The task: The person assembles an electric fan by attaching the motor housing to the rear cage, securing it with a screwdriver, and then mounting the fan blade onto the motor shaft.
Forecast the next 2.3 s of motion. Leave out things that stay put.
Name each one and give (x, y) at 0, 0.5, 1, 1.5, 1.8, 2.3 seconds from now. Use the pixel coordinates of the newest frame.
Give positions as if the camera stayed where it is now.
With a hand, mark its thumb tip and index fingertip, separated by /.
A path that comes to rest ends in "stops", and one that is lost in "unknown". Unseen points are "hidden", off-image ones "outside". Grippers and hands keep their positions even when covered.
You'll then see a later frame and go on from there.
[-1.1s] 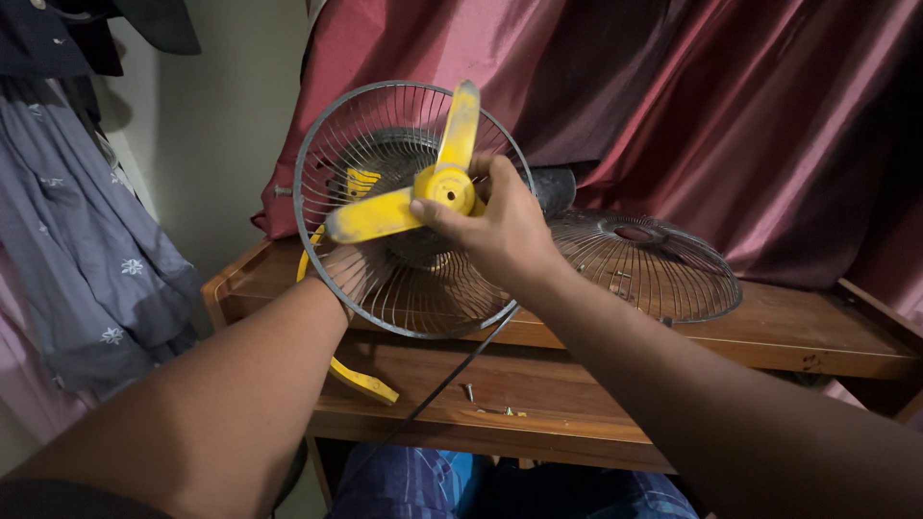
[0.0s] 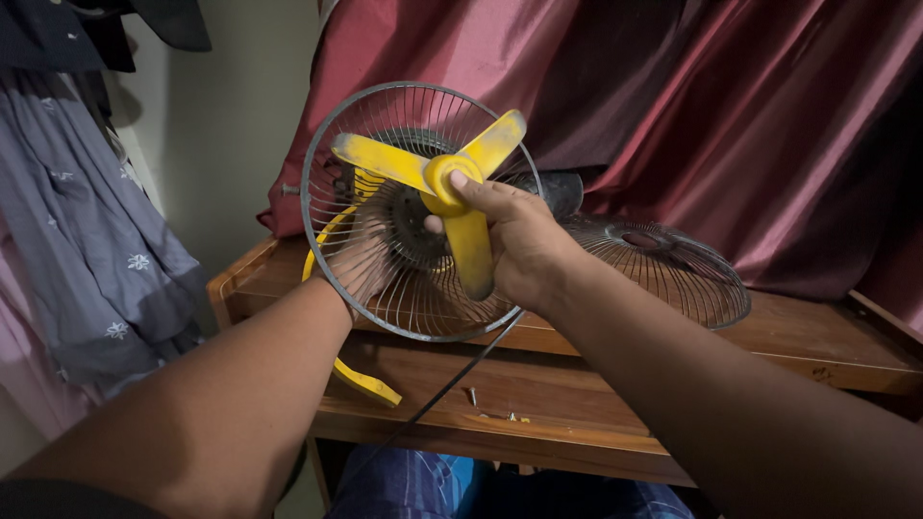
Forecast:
yellow three-blade fan propeller: (451, 185) (450, 188) (490, 165) (464, 182) (458, 187) (456, 189)
right hand: (459, 173)/(442, 189) (478, 194)/(445, 196) (514, 180)/(485, 172) (467, 183)/(460, 182) (461, 186)/(448, 191) (457, 189)/(444, 189)

